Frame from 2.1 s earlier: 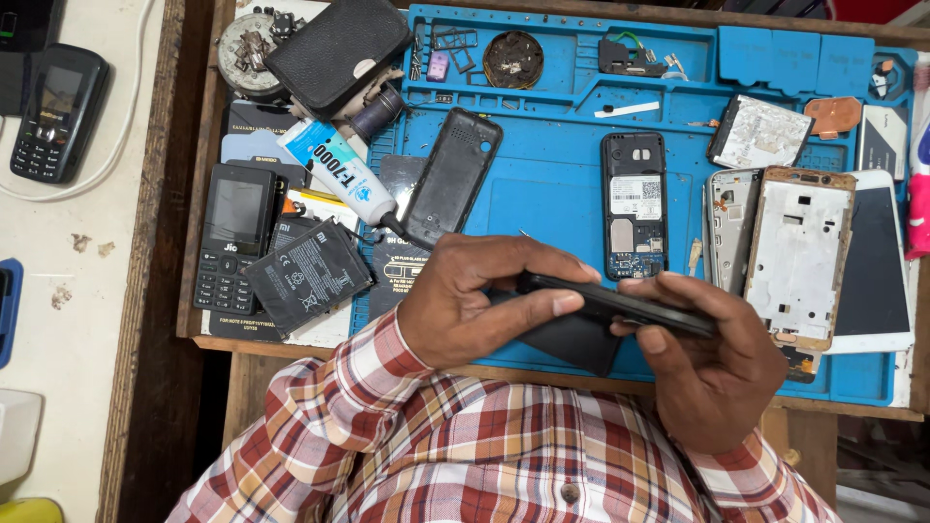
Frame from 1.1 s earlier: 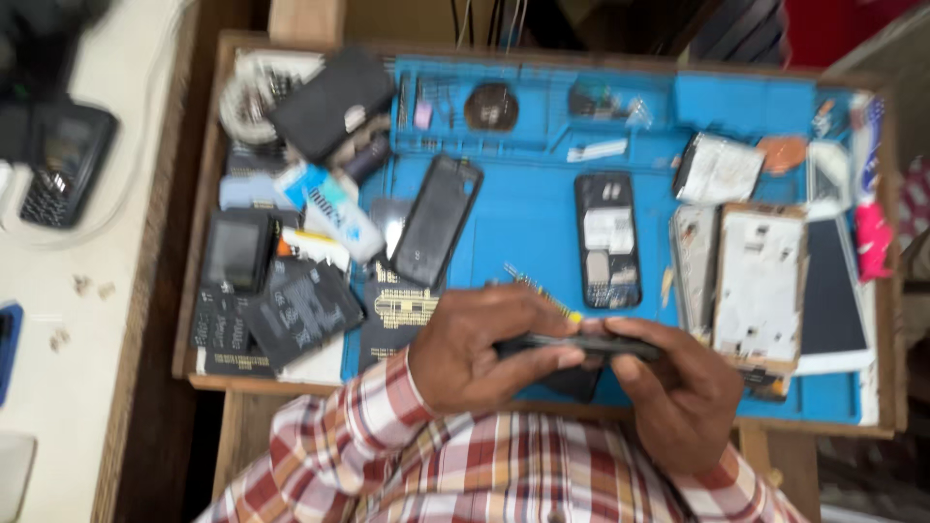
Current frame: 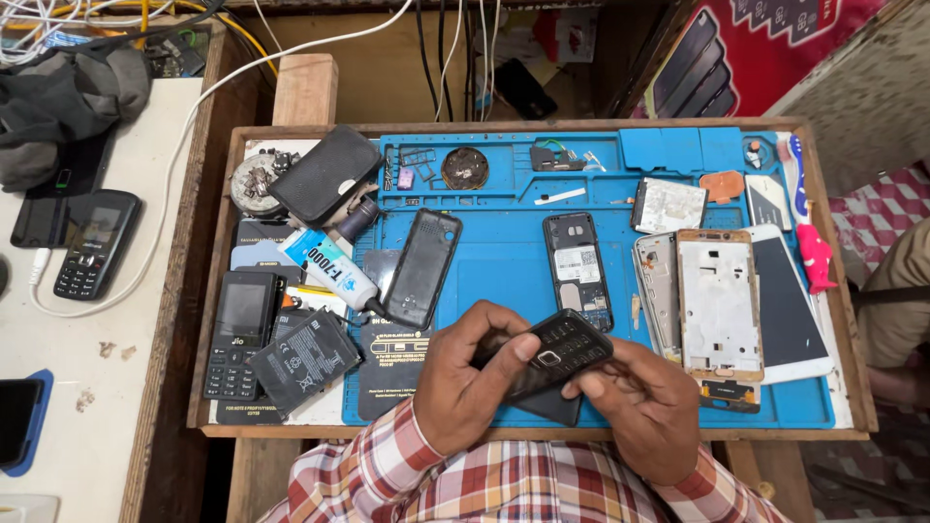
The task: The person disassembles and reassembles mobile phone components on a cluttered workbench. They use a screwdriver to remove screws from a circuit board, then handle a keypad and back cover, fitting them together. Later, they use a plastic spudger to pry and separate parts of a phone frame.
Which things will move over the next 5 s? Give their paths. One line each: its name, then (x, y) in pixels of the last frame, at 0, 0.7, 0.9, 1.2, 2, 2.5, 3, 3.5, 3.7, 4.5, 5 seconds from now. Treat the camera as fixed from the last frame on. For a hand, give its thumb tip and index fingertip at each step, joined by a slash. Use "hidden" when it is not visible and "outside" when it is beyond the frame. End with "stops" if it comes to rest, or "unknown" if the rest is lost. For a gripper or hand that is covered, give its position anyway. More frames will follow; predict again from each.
black keypad phone: (549, 353) (553, 393) (552, 390) (546, 361) (557, 371) (561, 389) (570, 390) (561, 380) (545, 367) (606, 379) (599, 372)
dark back cover with speaker grille: (421, 269) (421, 269) (421, 269) (421, 269) (421, 269) (421, 269) (421, 269) (421, 269) (421, 269) (418, 257) (447, 282)
left hand: (528, 341)/(526, 342) (559, 401)/(575, 364) (554, 400)/(569, 374) (483, 334)/(501, 311) (534, 384)/(544, 344) (549, 411)/(543, 376) (553, 412)/(551, 373) (550, 404)/(545, 368) (535, 386)/(533, 354) (429, 292)/(405, 252) (402, 272)/(452, 253)
right hand: (593, 379)/(583, 342) (580, 402)/(592, 376) (574, 401)/(587, 378) (571, 398)/(587, 364) (589, 387)/(584, 349) (604, 397)/(588, 371) (575, 398)/(585, 370) (578, 389)/(589, 354) (570, 390)/(584, 338) (664, 349)/(632, 343) (655, 337)/(620, 333)

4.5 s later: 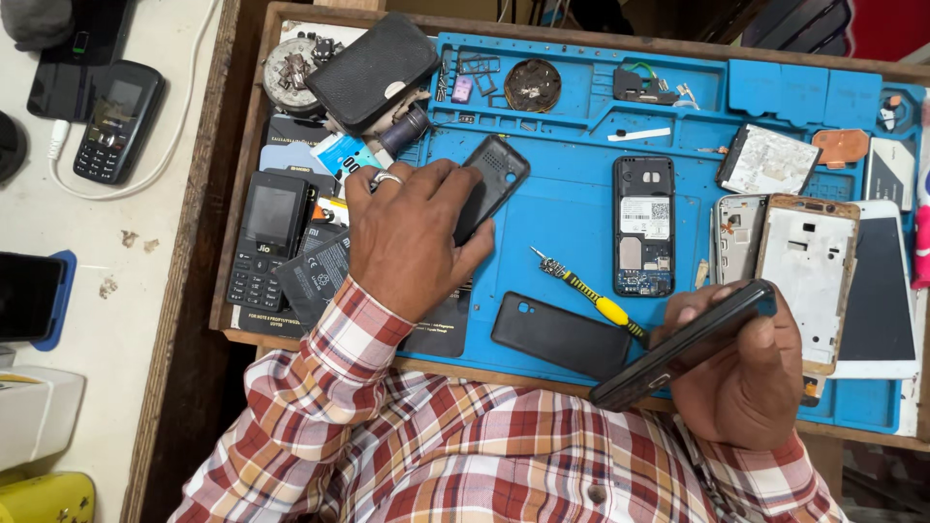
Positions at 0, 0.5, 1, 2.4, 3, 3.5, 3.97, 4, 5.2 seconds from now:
black keypad phone: (683, 349) (673, 340) (636, 337) (749, 302) (696, 329) (682, 332) (613, 320) (608, 323) (609, 304)
dark back cover with speaker grille: (487, 182) (525, 213) (607, 271) (477, 189) stops
plain black back cover: (561, 336) (561, 336) (561, 336) (557, 224) (557, 182) (567, 193) (567, 369) (544, 362) (558, 297)
left hand: (495, 223)/(474, 173) (478, 194)/(537, 179) (567, 264)/(593, 267) (489, 251)/(516, 231) (477, 218)/(517, 193) (482, 221)/(523, 204) (526, 305)/(515, 306) (536, 320)/(518, 317) (537, 235)/(541, 250)
right hand: (768, 328)/(722, 315) (754, 313)/(707, 301) (722, 337)/(689, 307) (828, 304)/(773, 296) (784, 313)/(739, 301) (772, 316)/(736, 301) (678, 322)/(683, 278) (672, 324)/(682, 277) (617, 348)/(624, 292)

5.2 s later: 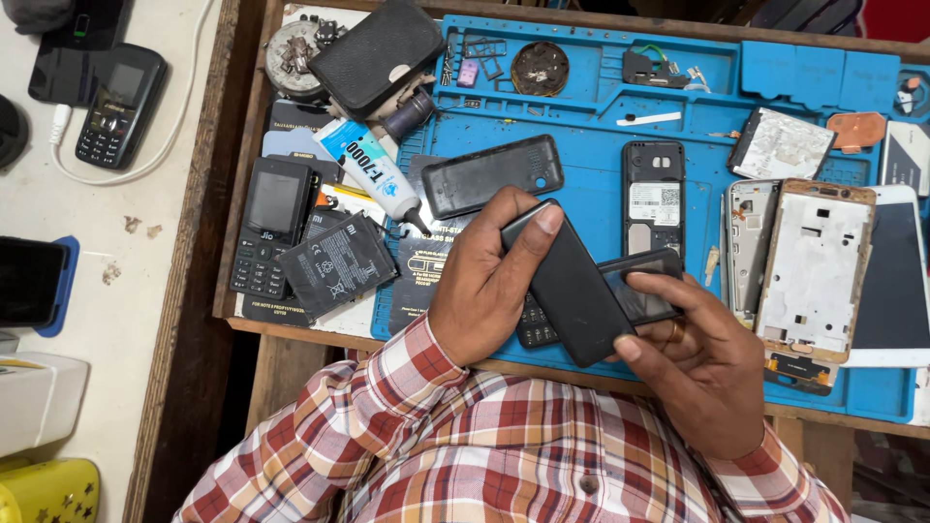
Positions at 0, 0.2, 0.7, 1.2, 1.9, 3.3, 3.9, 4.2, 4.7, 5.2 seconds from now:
black keypad phone: (622, 291) (625, 287) (580, 277) (520, 266) (555, 305) (601, 325) (621, 317) (628, 324) (623, 302) (630, 327)
plain black back cover: (570, 283) (571, 282) (669, 261) (577, 275) (570, 305) (608, 318) (621, 325) (633, 332) (629, 313) (631, 324)
left hand: (550, 218)/(553, 235) (565, 225)/(558, 227) (601, 339)/(609, 212) (487, 194)/(581, 190) (552, 266)/(599, 221) (597, 354)/(602, 301) (599, 346)/(590, 310) (597, 351)/(584, 328) (588, 322)/(590, 311) (626, 382)/(650, 285)
right hand: (629, 336)/(636, 278) (627, 341)/(642, 276) (714, 324)/(750, 240) (628, 344)/(629, 286) (552, 377)/(589, 290) (619, 371)/(693, 303) (682, 334)/(672, 299) (684, 323)/(668, 309) (663, 315)/(655, 292) (637, 362)/(681, 284)

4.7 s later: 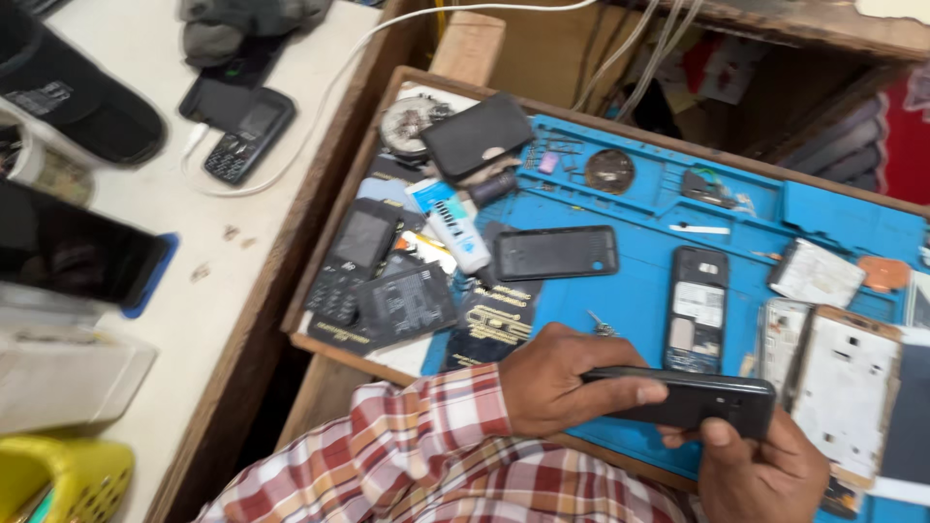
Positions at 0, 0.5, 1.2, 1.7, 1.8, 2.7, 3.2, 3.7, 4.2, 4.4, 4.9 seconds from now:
black keypad phone: (679, 392) (670, 416) (685, 435) (685, 427) (678, 425) (643, 411) (639, 392) (689, 417) (701, 425) (684, 411) (617, 323)
plain black back cover: (683, 404) (686, 414) (704, 425) (700, 423) (693, 423) hidden hidden (696, 422) (713, 429) (697, 415) (634, 330)
left hand: (654, 401)/(650, 393) (683, 465)/(712, 380) (677, 509)/(725, 402) (673, 437)/(697, 405) (665, 426)/(687, 404) (656, 462)/(671, 411) (652, 441)/(681, 419) (687, 444)/(710, 411) (694, 435)/(726, 407) (682, 418)/(710, 397) (603, 337)/(613, 307)
right hand: (713, 415)/(704, 391) (686, 454)/(734, 388) (692, 470)/(747, 418) (721, 450)/(737, 419) (720, 450)/(732, 420) (677, 404)/(673, 369) (668, 387)/(670, 355) (712, 440)/(721, 412) (730, 447)/(737, 418) (752, 447)/(725, 413) (743, 433)/(720, 376)

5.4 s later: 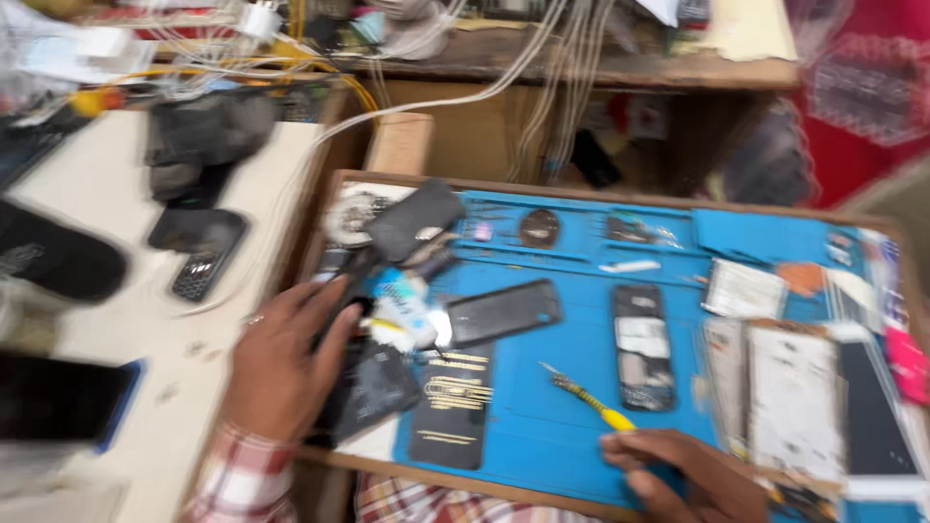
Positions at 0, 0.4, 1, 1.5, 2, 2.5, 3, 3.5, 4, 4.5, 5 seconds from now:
black keypad phone: (341, 298) (355, 315) (340, 328) stops
yellow and black screwdriver: (603, 411) (603, 411) (603, 411) (603, 411) (603, 411) (648, 459) (603, 454) (785, 478) (783, 504) (701, 521) (650, 501)
gold-edged white phone frame: (796, 402) (796, 402) (781, 405) (719, 424) (593, 386) (581, 367) (521, 365) (563, 376) (581, 398) (529, 326) (544, 324)
left hand: (351, 313)/(337, 283) (374, 358)/(348, 307) (528, 431)/(519, 378) (620, 466)/(625, 366) (624, 428)/(576, 311) (614, 406)/(562, 299) (487, 339)/(545, 303) (522, 331)/(608, 320) (544, 351)/(634, 352) (479, 306)/(550, 273) (500, 296)/(574, 280)
right hand: (641, 463)/(632, 432) (729, 460)/(754, 425) (741, 468)/(788, 388) (739, 518)/(851, 421) (662, 505)/(685, 444) (635, 486)/(639, 446) (592, 451)/(599, 422) (754, 460)/(757, 422) (738, 477)/(743, 435) outside/(710, 512) (632, 512)/(631, 472)

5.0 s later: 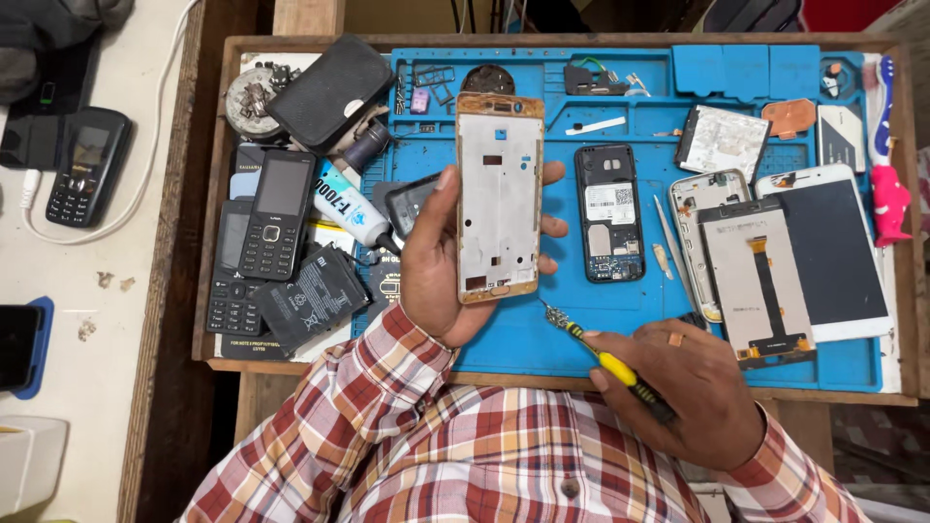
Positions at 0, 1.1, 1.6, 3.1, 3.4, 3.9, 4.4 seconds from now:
yellow and black screwdriver: (610, 363) (556, 364) stops
gold-edged white phone frame: (498, 198) (486, 188) (571, 201) (481, 230) (494, 235) (523, 270) (545, 305)
thin metal pry tool: (673, 251) (673, 251) (703, 284) (577, 381) (608, 309) (664, 339) (709, 338)
left hand: (442, 166)/(529, 142) (429, 168)/(515, 147) (546, 252)/(551, 192) (393, 181)/(539, 178) (417, 183)/(552, 189) (468, 191)/(560, 177) (528, 229)/(606, 219)
right hand: (596, 376)/(595, 340) (629, 224)/(648, 206) (740, 229)/(740, 224) (570, 392)/(548, 361) (621, 332)/(611, 300) (655, 335)/(653, 305) (688, 323)/(677, 303)

